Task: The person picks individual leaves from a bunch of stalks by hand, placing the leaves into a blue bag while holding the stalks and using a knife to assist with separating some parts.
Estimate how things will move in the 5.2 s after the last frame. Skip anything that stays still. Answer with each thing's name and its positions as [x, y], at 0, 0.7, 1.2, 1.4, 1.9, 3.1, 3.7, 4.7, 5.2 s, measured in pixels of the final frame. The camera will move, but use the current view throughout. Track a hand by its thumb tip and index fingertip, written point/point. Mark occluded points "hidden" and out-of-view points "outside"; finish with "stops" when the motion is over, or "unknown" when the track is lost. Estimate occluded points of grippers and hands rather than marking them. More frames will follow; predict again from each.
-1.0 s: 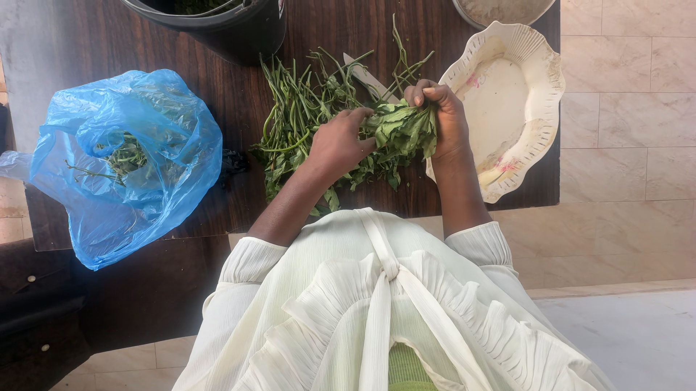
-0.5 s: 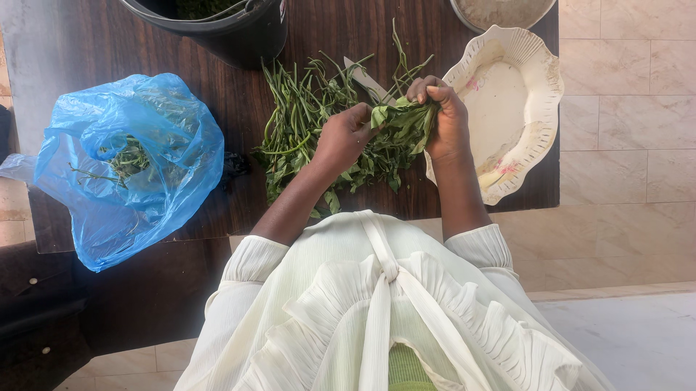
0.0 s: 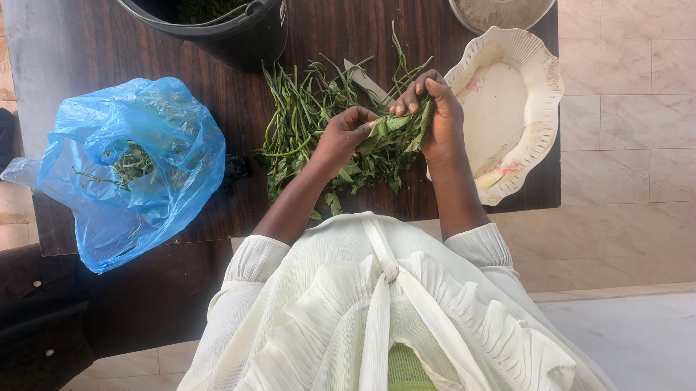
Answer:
bunch of leafy green stalks: [400, 126] [390, 119] [388, 120] [393, 120] [382, 127] [398, 112] [359, 114] [352, 117] [345, 117]
left hand: [371, 123]/[376, 121] [380, 118]/[376, 114] [381, 119]/[379, 117] [361, 116]/[358, 111] [345, 122]/[338, 113] [374, 104]/[378, 101] [334, 88]/[346, 99] [335, 96]/[340, 115] [326, 95]/[333, 111]
right hand: [432, 80]/[423, 91] [402, 90]/[391, 95] [390, 94]/[388, 96] [411, 85]/[407, 88] [386, 104]/[392, 99] [429, 72]/[418, 84] [386, 116]/[383, 110] [375, 121]/[368, 116] [378, 136]/[373, 113]

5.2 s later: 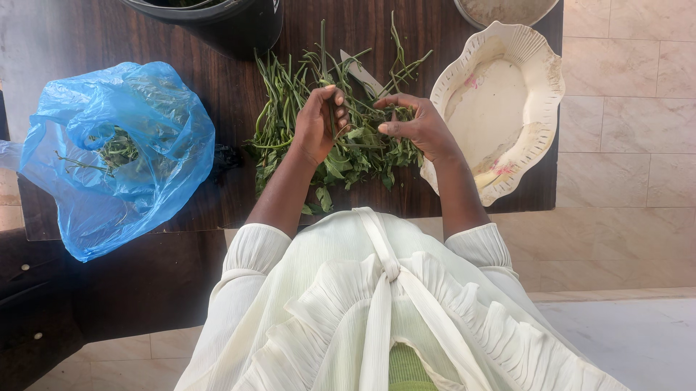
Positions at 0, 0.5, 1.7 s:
left hand: [328, 88]/[335, 105] [354, 105]/[359, 101] [348, 83]/[354, 90]
right hand: [381, 131]/[376, 107] [367, 126]/[365, 122] [358, 140]/[361, 128]

